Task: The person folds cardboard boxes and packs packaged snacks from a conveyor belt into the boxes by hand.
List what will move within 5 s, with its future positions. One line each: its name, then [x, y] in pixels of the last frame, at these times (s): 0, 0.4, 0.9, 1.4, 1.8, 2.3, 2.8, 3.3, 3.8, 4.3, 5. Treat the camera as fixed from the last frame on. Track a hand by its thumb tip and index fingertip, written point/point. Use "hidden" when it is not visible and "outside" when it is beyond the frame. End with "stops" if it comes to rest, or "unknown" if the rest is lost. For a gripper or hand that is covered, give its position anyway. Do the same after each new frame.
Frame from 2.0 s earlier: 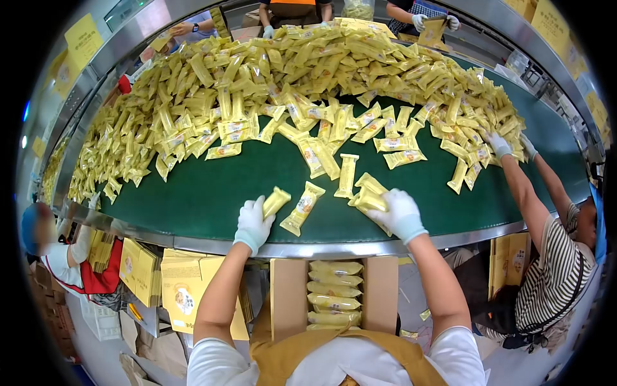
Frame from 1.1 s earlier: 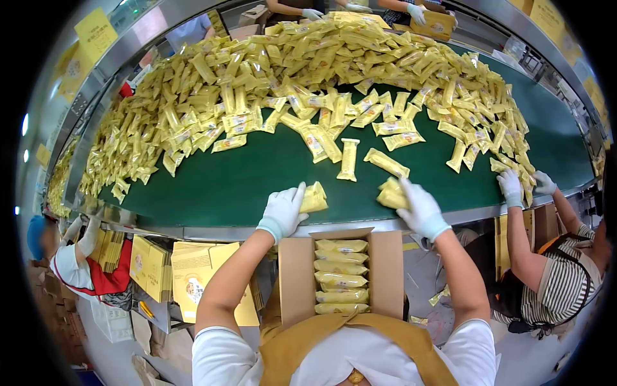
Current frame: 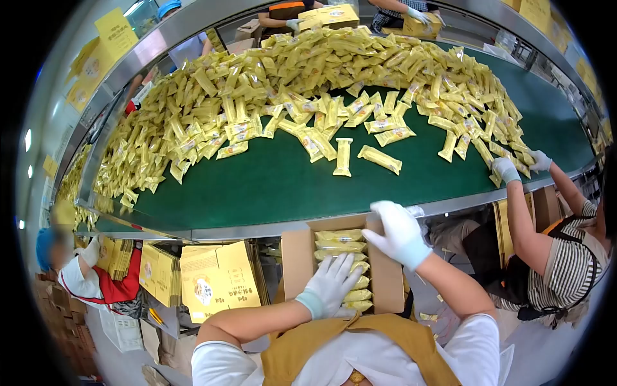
yellow cardboard box: [342, 268] [344, 270] [348, 211] outside hidden hidden hidden hidden hidden hidden hidden
loose heap of yellow snack packets: [322, 124] [322, 124] [322, 124] [322, 124] [322, 124] [322, 124] [319, 132] [321, 138] [323, 152] [313, 155] [313, 155]
left hand: [354, 307]/[358, 266] [324, 286]/[329, 254] [326, 258]/[317, 236] outside outside [222, 127]/[214, 126] [291, 129]/[279, 123] [304, 105]/[295, 98] [302, 134]/[298, 121] [334, 222]/[338, 215] [287, 253]/[280, 248]
right hand: [364, 233]/[372, 220] [360, 237]/[361, 231] [393, 199]/[400, 202] outside outside [453, 117]/[456, 111] [349, 119]/[354, 113] [344, 97]/[348, 95] [352, 120]/[355, 113] [392, 202]/[392, 198] [393, 242]/[398, 235]

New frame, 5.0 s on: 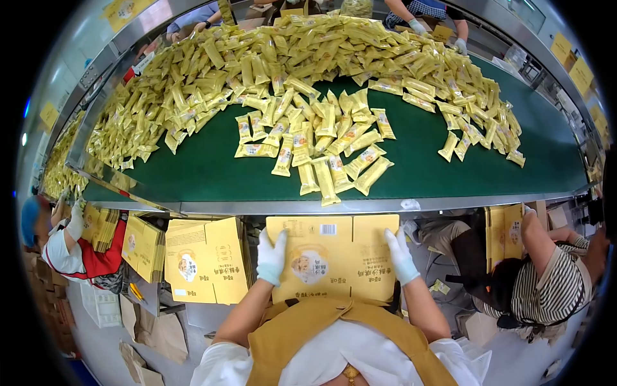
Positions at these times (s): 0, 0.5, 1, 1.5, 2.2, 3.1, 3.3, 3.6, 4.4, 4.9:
yellow cardboard box: [334, 259] [367, 260] [338, 264] [324, 244] [359, 230] [332, 252] stops
bunch of yellow snack packets: hidden hidden hidden hidden hidden hidden hidden [295, 152] [285, 155] [285, 171]
bunch of yellow snack packets: hidden hidden hidden hidden hidden hidden hidden [366, 164] [379, 172] [376, 166]
left hand: [281, 233]/[273, 227] [304, 308]/[330, 303] [309, 293]/[293, 287] [320, 233]/[319, 206] [322, 248]/[314, 189] [289, 243]/[291, 243] [300, 242]/[291, 225] [309, 163]/[296, 143] [299, 164]/[293, 146] [286, 185]/[276, 171]
right hand: [389, 231]/[393, 226] [449, 228]/[440, 212] [394, 251]/[395, 235] [357, 280]/[358, 229] [415, 227]/[405, 217] [375, 244]/[388, 216] [369, 244]/[370, 228] [377, 184]/[364, 159] [376, 195]/[374, 177] [380, 179]/[384, 163]

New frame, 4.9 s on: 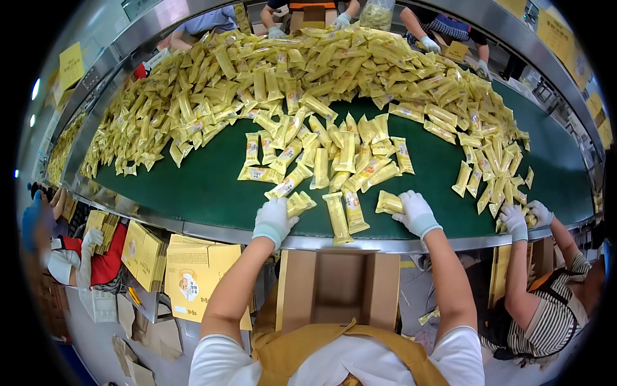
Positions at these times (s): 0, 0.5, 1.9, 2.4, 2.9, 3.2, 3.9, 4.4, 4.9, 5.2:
bunch of yellow snack packets: [296, 204] [345, 229] [295, 200] [297, 203] [279, 227] [346, 274] stops
bunch of yellow snack packets: [391, 204] [345, 186] [380, 207] [389, 215] [360, 286] [321, 313] stops
left hand: [296, 219]/[286, 203] [335, 226]/[344, 222] [299, 224]/[289, 186] [304, 224]/[289, 177] [254, 227]/[295, 199] [348, 316]/[357, 237] [349, 291]/[361, 252] [350, 289]/[361, 253] [348, 283]/[358, 256] [337, 294]/[356, 262]
right hand: [394, 218]/[400, 201] [345, 203]/[359, 189] [387, 227]/[384, 192] [385, 236]/[395, 194] [372, 309]/[358, 257] [337, 323]/[323, 300] [334, 323]/[328, 299] [332, 332]/[330, 301] [326, 333]/[330, 300] [334, 330]/[332, 304]

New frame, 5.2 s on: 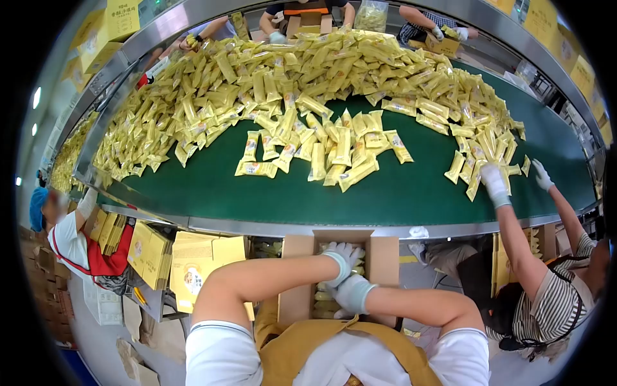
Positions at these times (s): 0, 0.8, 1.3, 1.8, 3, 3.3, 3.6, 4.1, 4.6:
loose heap of yellow snack packets: [323, 145] [320, 136] stops
bunch of yellow snack packets: [326, 302] [339, 294] stops
bunch of yellow snack packets: hidden [333, 165] [322, 188] [327, 185] [317, 211] [327, 172] [322, 181] [320, 193] [310, 176]
bunch of yellow snack packets: hidden [357, 173] [396, 188] [405, 201] [334, 195] [381, 186] [379, 187] [378, 198] [407, 177]
left hand: [336, 281]/[353, 249] [348, 178]/[347, 149] [310, 210]/[323, 188] [322, 201]/[321, 181] [311, 220]/[307, 206] [323, 188]/[318, 173] [316, 190]/[315, 176] [321, 215]/[315, 174] [314, 194]/[305, 165]
right hand: [334, 316]/[332, 291] [349, 161]/[358, 143] [389, 199]/[406, 175] [414, 219]/[419, 192] [345, 209]/[342, 194] [392, 188]/[389, 177] [391, 188]/[387, 181] [377, 216]/[392, 190] [392, 177]/[416, 181]

